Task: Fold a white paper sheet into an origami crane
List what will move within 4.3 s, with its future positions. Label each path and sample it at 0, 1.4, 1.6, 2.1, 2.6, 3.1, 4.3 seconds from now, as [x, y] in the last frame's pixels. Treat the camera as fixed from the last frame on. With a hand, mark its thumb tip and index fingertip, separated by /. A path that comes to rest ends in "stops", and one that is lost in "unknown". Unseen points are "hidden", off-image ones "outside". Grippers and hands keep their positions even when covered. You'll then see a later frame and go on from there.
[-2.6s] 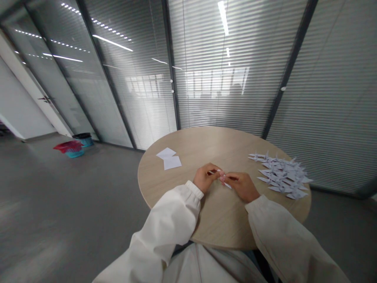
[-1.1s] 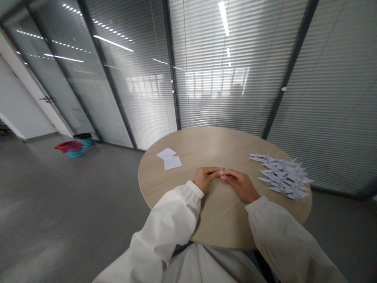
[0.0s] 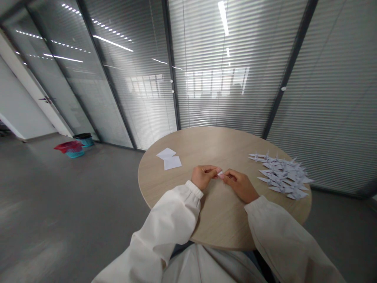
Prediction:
right hand: [222, 176]/[223, 181] [227, 171]/[227, 180] [229, 171]/[229, 180] [229, 171]/[228, 181] [228, 171]/[227, 182] [225, 174]/[225, 170] [223, 176]/[224, 170]

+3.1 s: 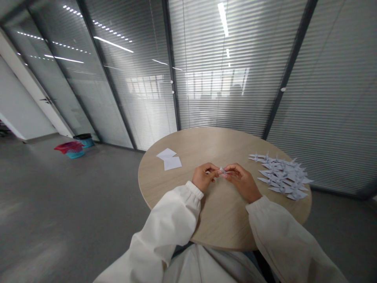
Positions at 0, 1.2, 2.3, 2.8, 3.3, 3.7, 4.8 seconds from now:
right hand: [225, 175]/[225, 171] [223, 177]/[224, 171] [222, 177]/[221, 181] [225, 175]/[221, 180] stops

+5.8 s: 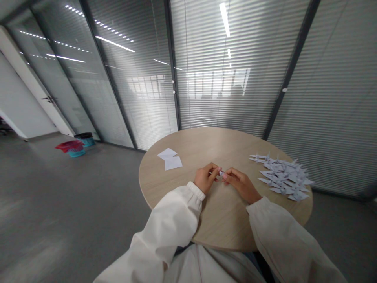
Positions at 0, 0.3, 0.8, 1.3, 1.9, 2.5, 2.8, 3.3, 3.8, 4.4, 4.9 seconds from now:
left hand: [223, 169]/[221, 174] [221, 168]/[220, 173] [215, 162]/[214, 167] [219, 166]/[217, 171] [217, 165]/[216, 171] [227, 172]/[222, 176] [225, 172]/[222, 177] [226, 174]/[223, 179] stops
right hand: [224, 175]/[224, 179] [225, 174]/[224, 180] [227, 175]/[226, 180] [223, 178]/[223, 183] [225, 178]/[224, 184] [225, 179]/[226, 183] [227, 176]/[227, 183] stops

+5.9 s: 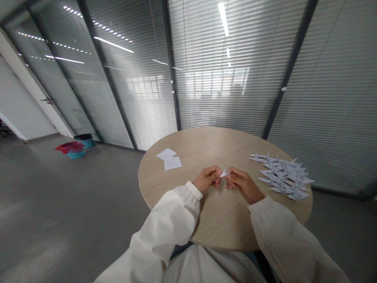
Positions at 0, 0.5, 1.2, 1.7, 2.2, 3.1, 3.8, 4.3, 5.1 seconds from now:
white origami paper crane: [224, 174] [225, 175] [227, 179] [227, 175] [224, 181] [222, 178] [220, 180] stops
right hand: [227, 175]/[228, 180] [228, 176]/[228, 180] [230, 181]/[231, 185] [231, 178]/[228, 182] [227, 176]/[226, 181] [227, 177]/[225, 175] [226, 176]/[223, 176] stops

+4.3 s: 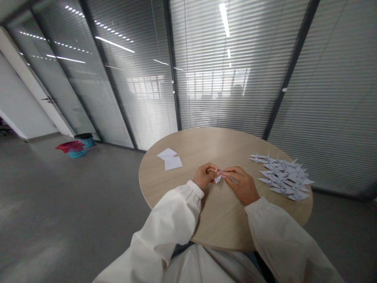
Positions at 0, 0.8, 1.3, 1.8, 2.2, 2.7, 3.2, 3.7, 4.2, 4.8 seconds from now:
white origami paper crane: [218, 178] [218, 178] [219, 179] [219, 178] [222, 179] [220, 177] [221, 177] [244, 157] [253, 162] [251, 163]
left hand: [223, 174]/[219, 172] [224, 173]/[219, 172] [224, 174]/[220, 171] [222, 171]/[220, 171] [225, 177]/[220, 166] [223, 182]/[220, 167] [220, 183]/[220, 168] [215, 180]/[217, 165] [217, 180]/[219, 166] [216, 179]/[216, 162]
right hand: [225, 176]/[220, 174] [226, 177]/[222, 176] [226, 176]/[222, 177] [227, 174]/[223, 173] [225, 175]/[225, 176] [225, 174]/[225, 176] [226, 173]/[226, 175] [251, 157]/[250, 158] [261, 160]/[262, 160] [248, 157]/[251, 162]

